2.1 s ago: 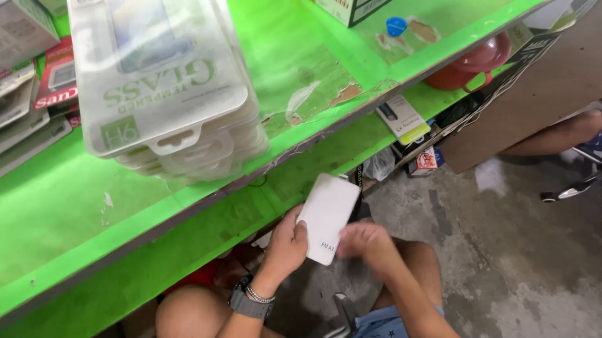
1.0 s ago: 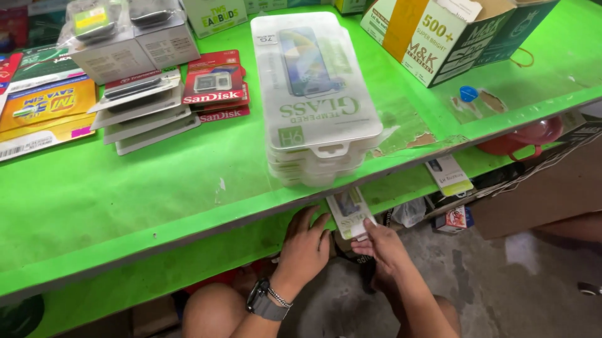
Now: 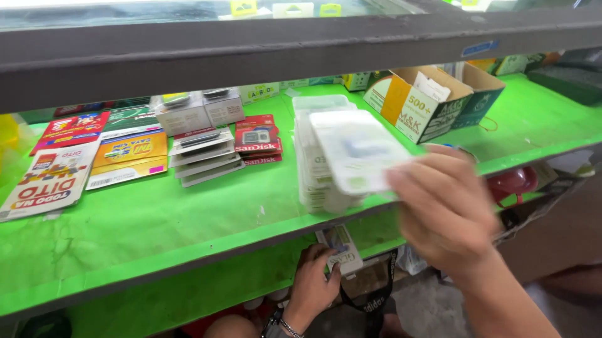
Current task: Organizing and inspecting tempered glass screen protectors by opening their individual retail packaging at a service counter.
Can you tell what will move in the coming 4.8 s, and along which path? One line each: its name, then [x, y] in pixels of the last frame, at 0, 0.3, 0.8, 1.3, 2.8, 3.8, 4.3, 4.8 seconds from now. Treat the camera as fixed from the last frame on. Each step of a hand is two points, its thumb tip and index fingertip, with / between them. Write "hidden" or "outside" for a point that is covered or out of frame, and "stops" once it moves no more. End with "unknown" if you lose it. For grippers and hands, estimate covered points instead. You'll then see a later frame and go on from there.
white Glass screen protector case with blue phone picture: [359, 150] outside [380, 315] [381, 331] [355, 316] [364, 323] [369, 317] [365, 326]
white paper sleeve: hidden hidden hidden hidden hidden [390, 303] [394, 282] [401, 310]
left hand: [340, 266]/[337, 252] [356, 283]/[356, 262] outside/[406, 289] [413, 333]/[398, 293] [371, 336]/[388, 298] [368, 301]/[366, 265] [366, 290]/[364, 266] [376, 306]/[380, 282]
right hand: [404, 186]/[391, 179] outside [412, 313]/[397, 310] [402, 301]/[407, 319] [382, 318]/[376, 319] [414, 303]/[406, 299] [414, 273]/[408, 267] [417, 312]/[410, 304]

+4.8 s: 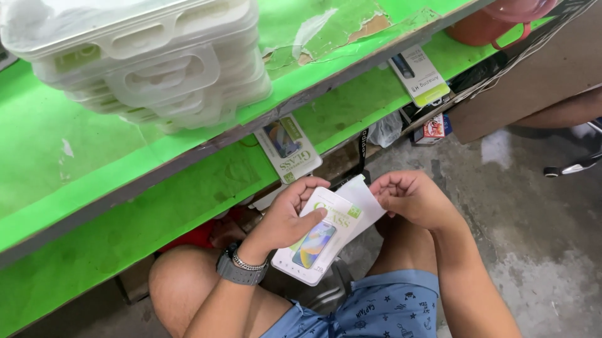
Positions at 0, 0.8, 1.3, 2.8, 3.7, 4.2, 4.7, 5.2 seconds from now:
white Glass screen protector case with blue phone picture: [316, 236] [322, 253] stops
clear glass protector with green tab: [362, 183] [363, 180] [388, 170] [408, 165] [413, 164] [408, 166] [415, 165] [407, 169]
left hand: [326, 213]/[331, 183] [332, 224]/[340, 198] [328, 226]/[335, 200] [331, 231]/[339, 204] stops
right hand: [378, 201]/[370, 195] [389, 186]/[384, 188] [433, 154]/[429, 157] [469, 147]/[463, 148] [474, 150]/[467, 149] [466, 154]/[458, 152] [477, 153]/[468, 153] [466, 155]/[459, 154]

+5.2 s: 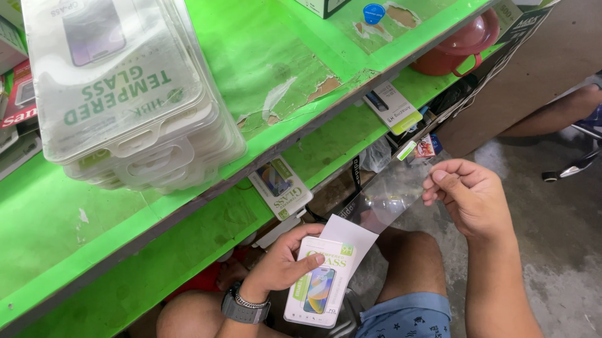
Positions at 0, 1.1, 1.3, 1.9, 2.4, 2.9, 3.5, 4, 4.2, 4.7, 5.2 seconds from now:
white Glass screen protector case with blue phone picture: [279, 187] [279, 187] [279, 187] [279, 187] [279, 187] [279, 187] [279, 187] [279, 187] [310, 170] stops
white Glass screen protector case with blue phone picture: [319, 282] [318, 262] [317, 267] [317, 263] [310, 283] [244, 303] [200, 257] [202, 248] [205, 244] [209, 236] [211, 234]
white paper sleeve: [349, 239] [337, 209] [336, 215] [337, 263] hidden hidden hidden hidden hidden hidden hidden
left hand: [323, 258]/[329, 232] [335, 242]/[315, 214] [340, 256]/[319, 219] [322, 234]/[322, 217] [338, 271]/[302, 219] [280, 337]/[263, 252] [193, 278]/[179, 266] [201, 267]/[177, 263] [211, 273]/[179, 265] [224, 267]/[186, 253] [222, 264]/[184, 256]
right hand: [437, 174]/[431, 173] [347, 217]/[345, 203] [348, 220]/[342, 211] [334, 229]/[334, 227] [335, 243]/[331, 245] [307, 272]/[306, 277] [209, 292]/[207, 300] [310, 197]/[312, 196] [335, 186]/[337, 186] [333, 187]/[331, 189] [332, 182]/[327, 188]

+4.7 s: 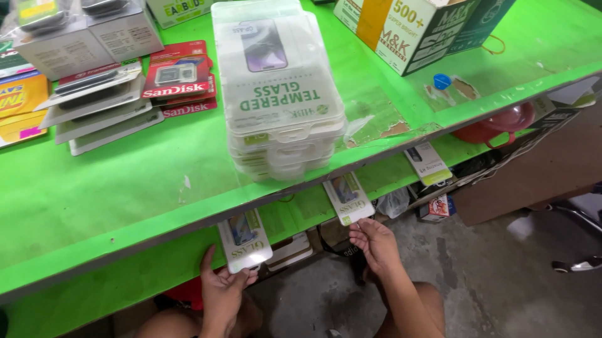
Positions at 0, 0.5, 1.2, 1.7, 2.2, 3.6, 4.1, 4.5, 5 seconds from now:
HBK tempered glass case with purple phone picture: [276, 68] [276, 68] [276, 68] [276, 68] [276, 68] [349, 278] [334, 303] [340, 305] [349, 290]
left hand: [246, 270]/[213, 248] [244, 267]/[210, 251] [244, 265]/[216, 254] [254, 266]/[225, 251] [255, 266]/[226, 251] [317, 274]/[314, 241] [324, 287]/[322, 255] [331, 287]/[342, 258] [362, 324]/[358, 270]
right hand: [360, 221]/[357, 222] [360, 216]/[354, 221] [366, 220]/[362, 221] [346, 290]/[338, 294] [343, 299]/[337, 304] [351, 291]/[341, 288] [362, 254]/[358, 257] [357, 272]/[352, 277] [363, 278]/[356, 282]

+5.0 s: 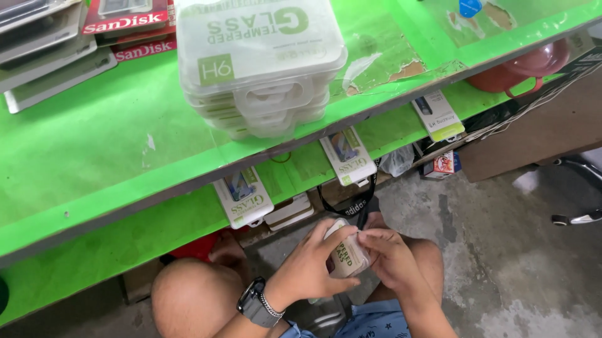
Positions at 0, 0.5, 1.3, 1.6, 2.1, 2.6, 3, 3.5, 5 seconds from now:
HBK tempered glass case with purple phone picture: [342, 255] [328, 259] [315, 241] [307, 241] [296, 242] [295, 238] [295, 236] [306, 234] [299, 237]
clear glass protector with red tab: hidden hidden hidden hidden [364, 231] [379, 226] [400, 216] [420, 210] [421, 212]
left hand: [358, 284]/[355, 231] [353, 279]/[344, 239] [339, 271]/[337, 250] [325, 270]/[340, 246] [335, 270]/[329, 206] [329, 260]/[326, 212] [328, 261]/[321, 211] [326, 259]/[320, 211] [326, 255]/[317, 209]
right hand: [361, 236]/[353, 241] [357, 239]/[353, 227] [343, 262]/[343, 254] [342, 261]/[341, 263] [378, 240]/[375, 242] [408, 230]/[404, 232] [450, 223]/[445, 224] [473, 221]/[471, 217] [467, 229]/[474, 223]

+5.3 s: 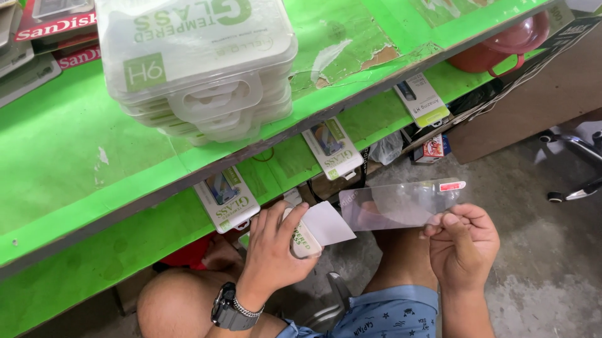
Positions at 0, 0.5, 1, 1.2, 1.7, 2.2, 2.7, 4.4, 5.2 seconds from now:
HBK tempered glass case with purple phone picture: [281, 239] [281, 243] [284, 243] [284, 245] [299, 237] [288, 277] [35, 287] stops
9H tempered glass case with large green G: [193, 30] [193, 30] [193, 30] [193, 30] [193, 30] [193, 30] [193, 30] hidden [342, 241]
clear glass protector with red tab: [400, 205] [355, 212] hidden hidden hidden hidden hidden hidden hidden
left hand: [317, 253]/[303, 206] [319, 253]/[305, 202] [320, 253]/[303, 203] [319, 253]/[304, 203] [331, 254]/[310, 198] [285, 247]/[283, 225] [44, 314]/outside [188, 239]/[188, 237] [100, 248]/[53, 263]
right hand: [448, 217]/[453, 211] [375, 223]/[382, 210] [325, 246]/[317, 233] [322, 245]/[312, 234] [332, 232]/[335, 218] unknown

